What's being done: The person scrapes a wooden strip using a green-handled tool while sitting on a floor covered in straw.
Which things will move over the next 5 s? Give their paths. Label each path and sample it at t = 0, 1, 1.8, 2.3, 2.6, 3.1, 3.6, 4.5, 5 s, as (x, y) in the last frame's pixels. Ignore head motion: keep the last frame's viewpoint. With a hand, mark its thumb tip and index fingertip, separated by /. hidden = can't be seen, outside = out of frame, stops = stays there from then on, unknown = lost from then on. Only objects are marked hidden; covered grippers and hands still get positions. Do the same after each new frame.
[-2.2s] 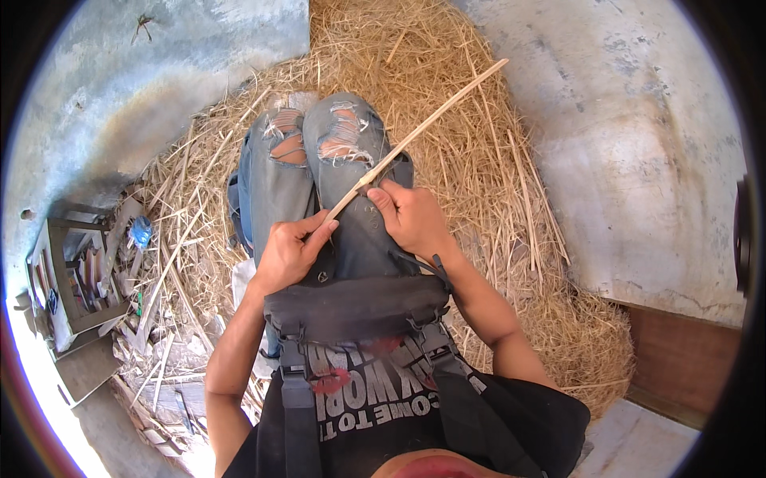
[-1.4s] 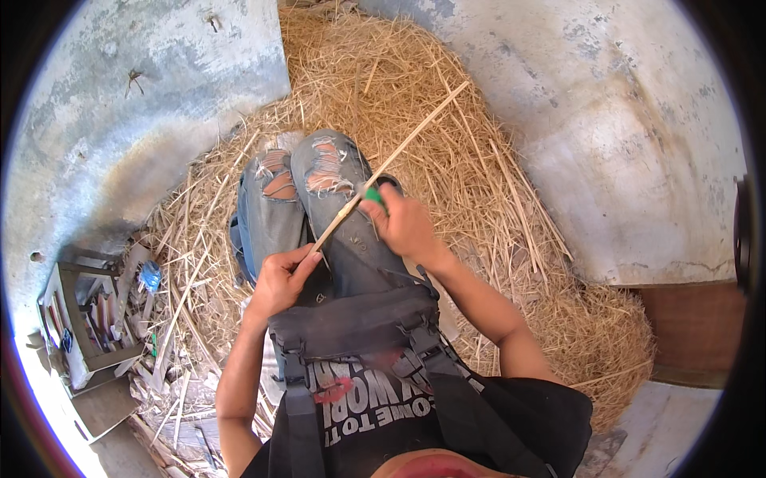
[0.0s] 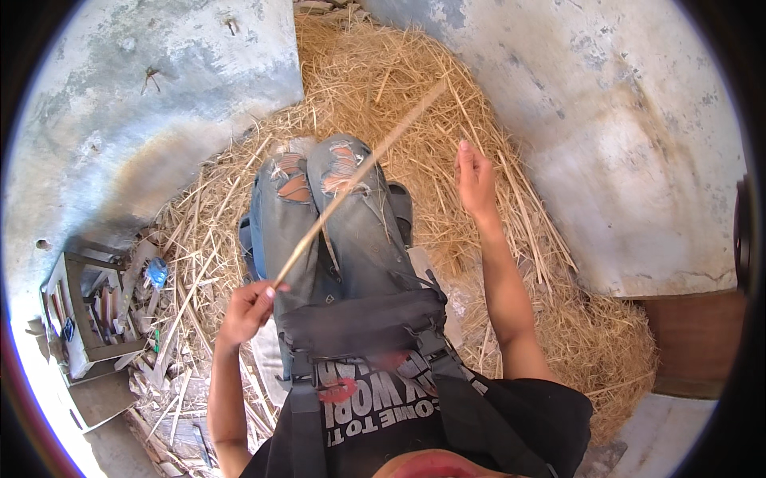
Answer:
long thin wooden strip: (357, 178) (307, 210) (388, 198) (394, 193) (391, 192) (389, 186) (387, 185) (380, 199) (383, 194)
green utility knife: hidden (440, 181) (460, 172) (393, 219) (393, 213) (393, 209) (395, 201) (471, 164) (428, 175)
left hand: (268, 287)/(281, 287) (325, 225)/(340, 218) (295, 264)/(289, 259) (313, 258)/(312, 251) (316, 258)/(313, 247) (318, 254)/(317, 247) (323, 254)/(324, 246) (308, 267)/(313, 258) (310, 260)/(312, 249)
right hand: (465, 144)/(460, 170) (438, 152)/(414, 163) (449, 158)/(437, 173) (378, 222)/(397, 229) (377, 217)/(402, 220) (380, 213)/(399, 219) (381, 205)/(404, 207) (460, 166)/(463, 182) (420, 184)/(429, 192)

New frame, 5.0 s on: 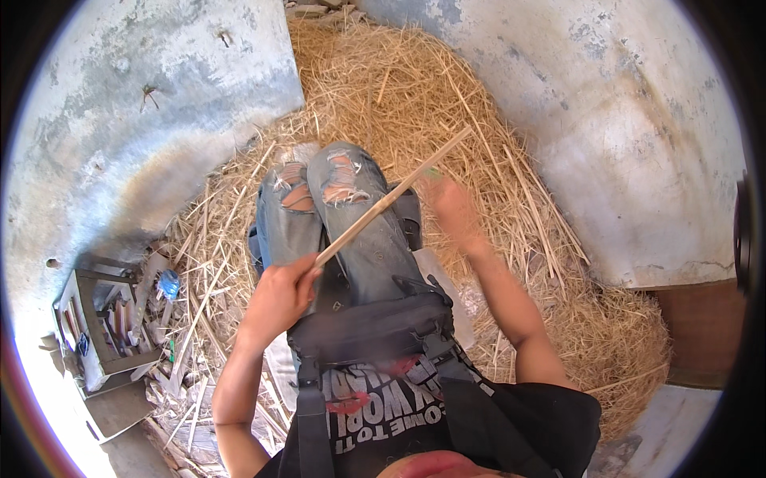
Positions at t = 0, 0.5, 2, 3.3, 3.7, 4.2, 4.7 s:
green utility knife: (432, 177) (421, 193) (413, 190) (463, 200) (460, 194) stops
right hand: (425, 187)/(434, 195) (391, 202)/(401, 193) (396, 186)/(398, 189) (427, 191)/(432, 198) (425, 192)/(428, 195) (424, 197)/(427, 198) (436, 196)/(440, 199)

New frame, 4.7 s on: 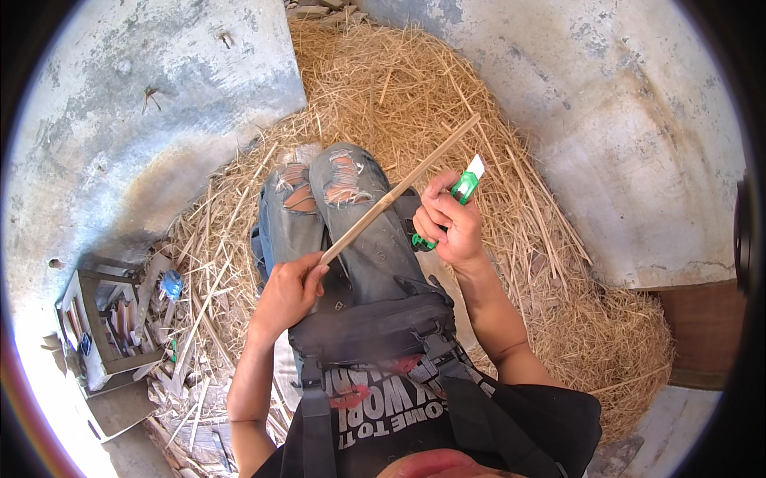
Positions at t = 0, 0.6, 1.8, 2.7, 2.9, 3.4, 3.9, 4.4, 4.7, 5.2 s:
long thin wooden strip: (394, 194) (394, 192) (376, 206) (369, 215) (365, 223) (370, 218) (376, 205) (374, 211) (370, 214) (367, 216)
green utility knife: (460, 192) (434, 189) (443, 163) (398, 202) (471, 160) (464, 164) (391, 222) (423, 178) (422, 173) (467, 132)
left hand: (324, 266)/(328, 258) (324, 266)/(328, 257) (294, 288)/(301, 277) (281, 303)/(282, 285) (275, 308)/(276, 288) (287, 301)/(289, 282) (292, 301)/(293, 282) (302, 303)/(301, 286) (300, 306)/(299, 290) (287, 308)/(288, 292)
right hand: (435, 195)/(439, 198) (418, 189)/(415, 200) (445, 163)/(448, 174) (408, 197)/(419, 201) (456, 166)/(458, 176) (444, 173)/(454, 191) (393, 212)/(411, 214) (401, 193)/(416, 199) (397, 189)/(411, 193) (460, 138)/(465, 161)

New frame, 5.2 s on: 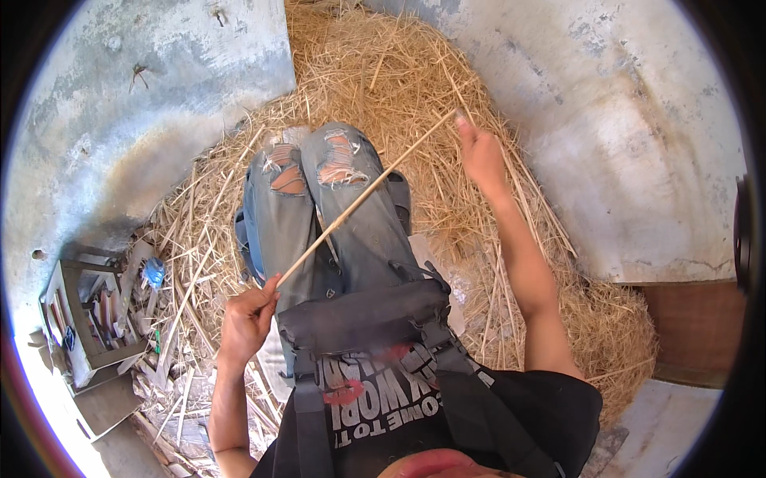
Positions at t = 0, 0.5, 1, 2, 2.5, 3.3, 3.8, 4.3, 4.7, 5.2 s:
long thin wooden strip: (359, 200) (352, 200) (364, 194) (345, 196) (336, 210) (338, 206) (331, 216) (342, 205) (341, 202) (349, 197)
green utility knife: (463, 119) (428, 136) (377, 202) (441, 127) (485, 103) (468, 93) (463, 113) (456, 135) (441, 129) (440, 136)
left hand: (275, 295)/(277, 278) (274, 297)/(275, 282) (282, 289)/(284, 272) (270, 305)/(271, 287) (261, 314)/(263, 295) (261, 310)/(265, 293) (250, 322)/(252, 304) (249, 311)/(254, 288) (250, 308)/(258, 286) (252, 301)/(263, 277)
right hand: (457, 124)/(459, 148) (424, 141)/(433, 151) (368, 204)/(385, 199) (428, 133)/(439, 146) (474, 100)/(474, 112) (453, 95)/(457, 126) (476, 98)/(474, 121) (439, 130)/(447, 156) (427, 138)/(434, 158) (429, 148)/(437, 153)

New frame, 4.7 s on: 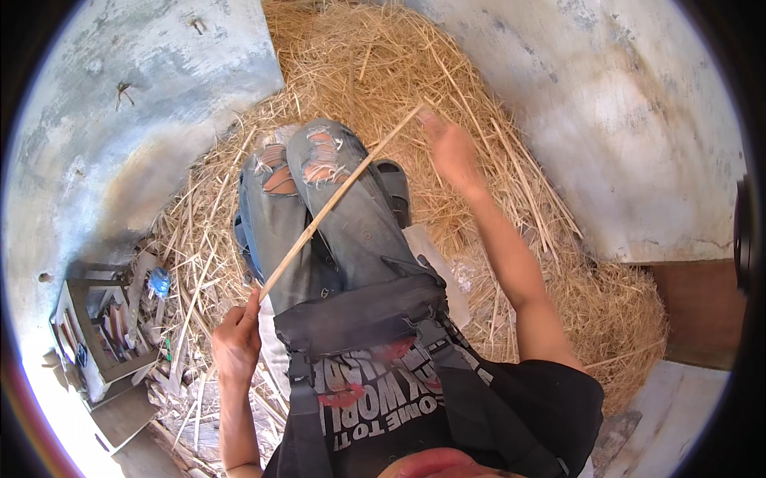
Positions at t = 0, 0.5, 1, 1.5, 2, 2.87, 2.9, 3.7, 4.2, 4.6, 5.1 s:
long thin wooden strip: (334, 198) (341, 192) (341, 195) (339, 195) (346, 186) (355, 170) (355, 170) (360, 163) (359, 156) (361, 160) (359, 151)
green utility knife: (431, 116) (431, 123) (438, 130) (420, 125) (371, 182) (369, 168) (376, 157) (376, 164) (364, 182) (365, 177) (386, 144)
left hand: (250, 311)/(256, 289) (252, 304)/(260, 280) (244, 296)/(254, 279) (250, 299)/(259, 280) (264, 293)/(271, 273) (280, 276)/(286, 251) (281, 276)/(287, 251) (293, 265)/(293, 246) (296, 258)/(296, 241) (298, 258)/(297, 243) (298, 256)/(302, 242)
right hand: (416, 126)/(426, 146) (419, 136)/(430, 140) (436, 132)/(429, 138) (413, 138)/(410, 147) (382, 165)/(385, 169) (368, 169)/(369, 167) (373, 160)/(373, 161) (372, 166)/(374, 181) (365, 175)/(376, 195) (365, 179)/(368, 188) (388, 147)/(392, 164)

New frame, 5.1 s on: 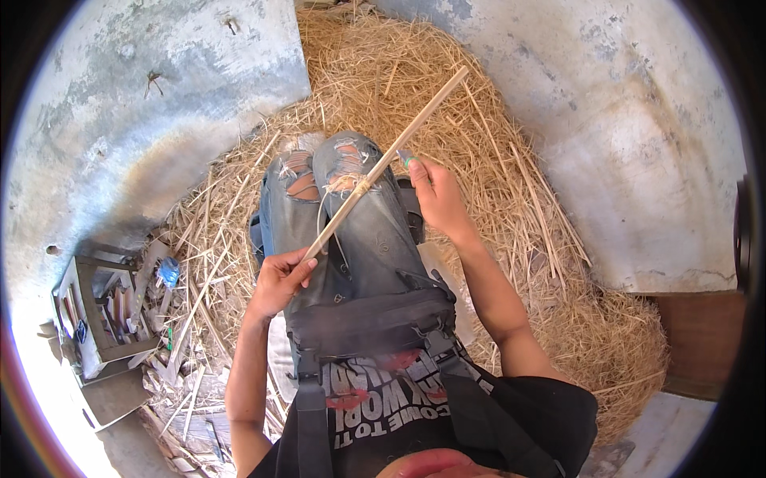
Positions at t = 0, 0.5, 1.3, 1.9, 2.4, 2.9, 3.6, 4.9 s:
long thin wooden strip: (381, 166) (377, 172) (387, 170) (383, 169) (378, 169) (369, 173) (365, 180) (353, 209)
green utility knife: (408, 161) (395, 165) (402, 174) (382, 221) (406, 182) (380, 187) (412, 143) (444, 130)
left hand: (314, 261)/(318, 249) (315, 264)/(318, 250) (315, 265)/(316, 245) (317, 262)/(316, 243) (321, 262)/(324, 248) (315, 265)/(315, 251) (308, 274)/(311, 259) (285, 311)/(291, 300)
right hand: (410, 164)/(412, 181) (390, 170)/(390, 183) (373, 180)/(386, 189) (364, 222)/(373, 222) (398, 187)/(403, 200) (367, 191)/(394, 196) (397, 152)/(415, 155) (430, 133)/(444, 148)

